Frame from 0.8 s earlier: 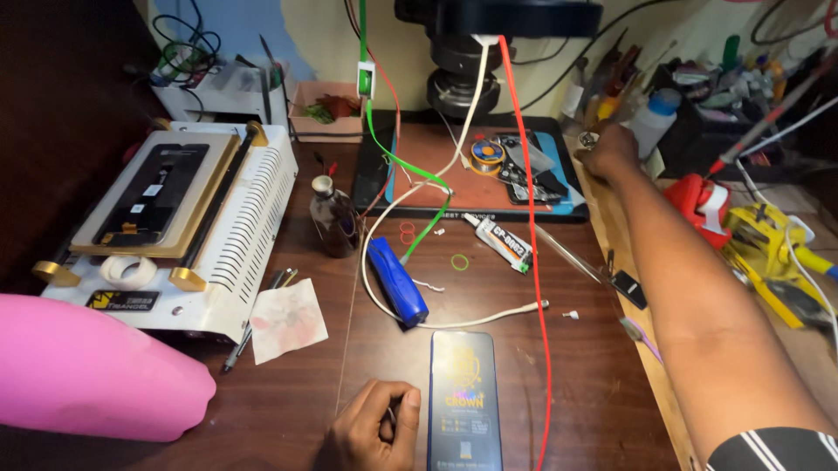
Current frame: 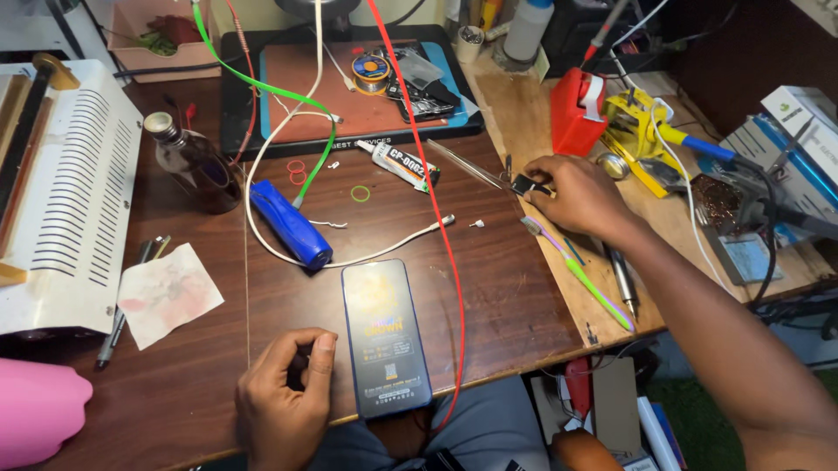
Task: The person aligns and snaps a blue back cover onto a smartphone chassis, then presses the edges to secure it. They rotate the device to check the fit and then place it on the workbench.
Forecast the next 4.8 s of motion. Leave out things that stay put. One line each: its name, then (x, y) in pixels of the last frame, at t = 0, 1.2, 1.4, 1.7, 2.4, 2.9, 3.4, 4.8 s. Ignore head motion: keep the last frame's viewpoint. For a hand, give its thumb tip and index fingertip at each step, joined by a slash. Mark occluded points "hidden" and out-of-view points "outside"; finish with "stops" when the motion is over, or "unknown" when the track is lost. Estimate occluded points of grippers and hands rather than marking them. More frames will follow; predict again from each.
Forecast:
silver electric screwdriver: (619, 272) (619, 272) (619, 272) (619, 272) (621, 251) (601, 253) (522, 256) (494, 223)
green and purple toothbrush: (579, 272) (579, 272) (579, 272) (579, 272) (579, 272) (579, 272) (517, 264) (470, 217)
small black rectangular part: (524, 186) (529, 140) stops
right hand: (530, 199)/(532, 170) (731, 133)/(725, 130) (784, 137)/(783, 137) (777, 162)/(766, 153) (607, 252)/(624, 232) (599, 259)/(595, 250) (511, 262)/(511, 241) (449, 226)/(454, 223)

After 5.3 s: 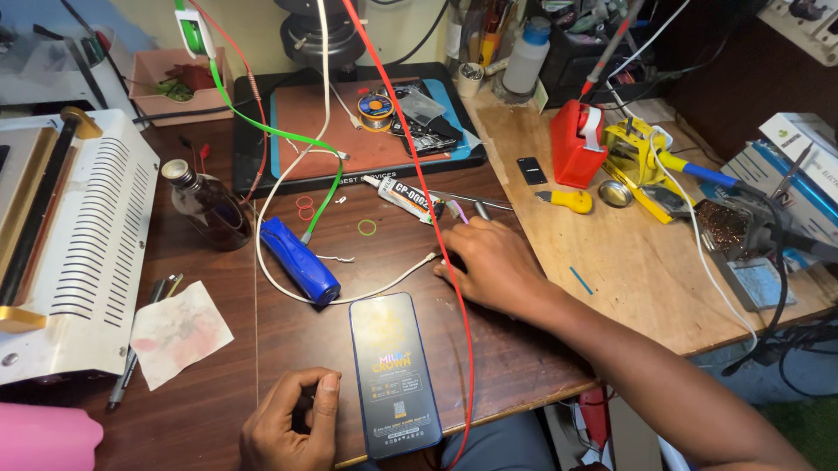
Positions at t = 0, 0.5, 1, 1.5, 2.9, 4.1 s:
yellow utility knife: (567, 200) (567, 200) (567, 200) (567, 200) (559, 198) (532, 194)
blue-edged smartphone: (394, 373) (394, 373) (394, 373) (394, 373) (394, 373) (398, 349)
left hand: (332, 377)/(330, 380) (332, 377)/(332, 379) (330, 384)/(327, 385) (332, 373)/(330, 376) (330, 368)/(323, 368) (337, 360)/(347, 343)
right hand: (439, 272)/(445, 245) (526, 88)/(521, 79) (573, 52)/(569, 13) (560, 159)/(636, 104) (554, 206)/(555, 181) (422, 358)/(439, 302)

